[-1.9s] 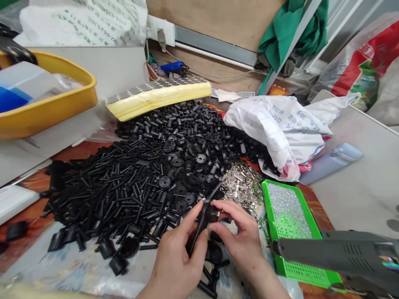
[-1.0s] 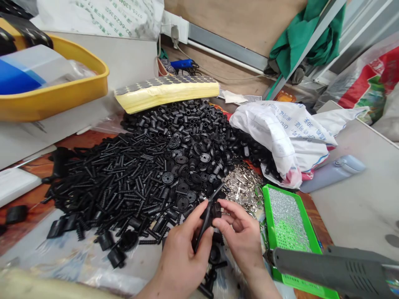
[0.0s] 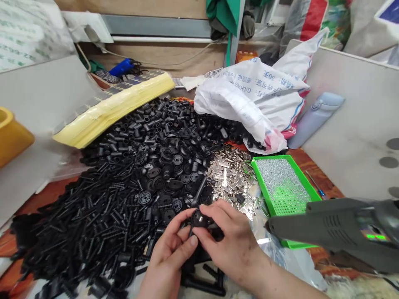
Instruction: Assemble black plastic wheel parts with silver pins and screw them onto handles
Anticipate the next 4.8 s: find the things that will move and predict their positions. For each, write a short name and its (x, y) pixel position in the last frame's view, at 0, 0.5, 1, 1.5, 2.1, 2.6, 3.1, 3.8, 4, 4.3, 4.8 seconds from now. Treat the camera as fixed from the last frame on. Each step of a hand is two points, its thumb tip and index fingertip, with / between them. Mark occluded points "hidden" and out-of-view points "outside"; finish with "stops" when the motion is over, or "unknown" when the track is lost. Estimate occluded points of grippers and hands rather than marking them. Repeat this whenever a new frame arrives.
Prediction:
black plastic handle with wheel: (198, 222) (203, 220) (189, 227) (192, 226) (191, 228) (191, 228) (223, 216) (258, 211) (257, 210) stops
gray electric screwdriver: (337, 228) (337, 228) (337, 228) (337, 228) (337, 228) (339, 227) (366, 184) (356, 184) (353, 184) (351, 185) (350, 186)
left hand: (200, 233)/(195, 211) (202, 230)/(196, 209) (189, 223)/(188, 216) (194, 223)/(194, 220) (193, 228)/(190, 225) (193, 224)/(190, 224) (227, 213)/(217, 211) (266, 207)/(253, 206) (265, 209)/(252, 207) (264, 211)/(252, 208) (262, 211)/(251, 209)
right hand: (204, 223)/(198, 212) (204, 224)/(201, 215) (196, 228)/(194, 213) (195, 226)/(196, 221) (191, 223)/(193, 222) (337, 231)/(293, 200) (312, 190)/(314, 190) (321, 177)/(318, 183) (318, 177)/(314, 184) (318, 179)/(314, 183) (312, 183)/(312, 182)

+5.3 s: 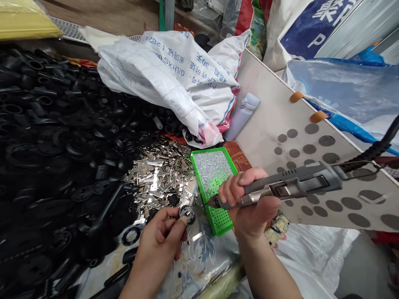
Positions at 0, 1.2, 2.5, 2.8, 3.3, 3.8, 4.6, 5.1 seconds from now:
black plastic handle with wheel: (186, 218) (179, 220) (178, 211) (177, 212) (172, 215) (146, 207) (130, 250) outside
gray electric screwdriver: (281, 186) (241, 189) (259, 170) (255, 170) (254, 172) (254, 173) (239, 231) (239, 231)
left hand: (190, 215)/(182, 216) (185, 217)/(182, 218) (181, 208)/(174, 209) (182, 211)/(173, 212) (180, 208)/(172, 213) (138, 209)/(124, 235) (124, 259)/(129, 232) outside/(57, 284)
right hand: (275, 204)/(247, 186) (204, 203)/(207, 199) (244, 175)/(239, 170) (240, 180)/(235, 173) (237, 181)/(234, 173) (234, 183)/(232, 174) (157, 294)/(181, 249) outside/(70, 292)

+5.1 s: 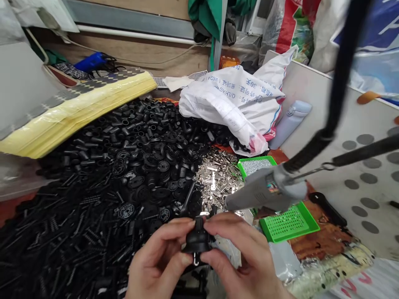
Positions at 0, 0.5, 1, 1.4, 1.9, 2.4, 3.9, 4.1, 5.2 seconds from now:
black plastic handle with wheel: (197, 241) (198, 254) (194, 249) (198, 236) (191, 232) (184, 248) (210, 221) (215, 221) hidden
gray electric screwdriver: (268, 190) (268, 190) (268, 190) (268, 190) (268, 190) (268, 190) hidden (295, 218) (313, 177)
left hand: (191, 249)/(187, 231) (193, 266)/(191, 252) (186, 251)/(186, 240) (189, 239)/(187, 226) (193, 239)/(189, 221) (178, 244)/(173, 242) (216, 223)/(208, 234) (222, 222)/(212, 231) unknown
right hand: (206, 253)/(205, 231) (213, 267)/(207, 245) (202, 261)/(202, 242) (205, 246)/(205, 231) (206, 238)/(200, 222) (195, 258)/(191, 238) unknown

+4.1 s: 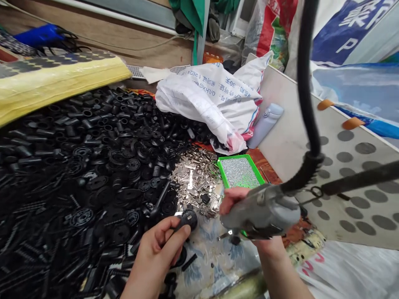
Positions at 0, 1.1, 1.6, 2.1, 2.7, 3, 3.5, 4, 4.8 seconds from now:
black plastic handle with wheel: (186, 223) hidden hidden (195, 221) (190, 220) (190, 220) (189, 220) (189, 220) (186, 221)
gray electric screwdriver: (259, 213) (280, 174) (280, 174) (301, 180) (271, 195) (263, 195) (263, 195) (259, 196) (247, 194)
right hand: (251, 214)/(228, 191) (259, 170)/(261, 176) (257, 171)/(259, 177) (278, 179)/(271, 181) (254, 217)/(236, 205) (243, 217)/(230, 204) (243, 220)/(231, 206) (235, 225)/(225, 207) unknown

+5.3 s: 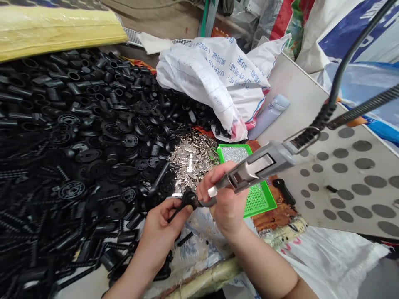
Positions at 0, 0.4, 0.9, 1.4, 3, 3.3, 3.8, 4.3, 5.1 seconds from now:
black plastic handle with wheel: (186, 203) (186, 208) (186, 207) (187, 211) (182, 203) (167, 194) (135, 222) (122, 235) (123, 232)
gray electric screwdriver: (249, 173) (261, 165) (257, 169) hidden (247, 171) (242, 166) (259, 216) stops
left hand: (196, 207)/(186, 213) (194, 210)/(188, 218) (193, 209)/(188, 217) (194, 217)/(188, 224) (185, 206)/(181, 213) (168, 203)/(169, 203) (137, 233)/(141, 223) (135, 246)/(140, 242) (132, 246)/(139, 247)
right hand: (223, 197)/(216, 183) (259, 193)/(234, 172) (238, 210)/(221, 180) unknown

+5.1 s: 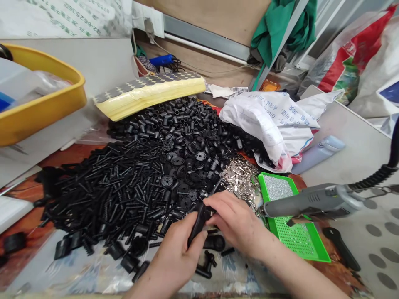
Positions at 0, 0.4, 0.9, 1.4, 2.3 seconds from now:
black plastic handle with wheel: (202, 218) (199, 213) (203, 212) (186, 227) (152, 236)
left hand: (205, 230)/(207, 234) (202, 224)/(204, 224) (195, 223)/(202, 216) (179, 223)/(194, 214) (156, 242)/(164, 227)
right hand: (212, 217)/(202, 208) (204, 214)/(199, 198) (198, 217)/(198, 195) (189, 225)/(179, 215) (156, 238)/(142, 230)

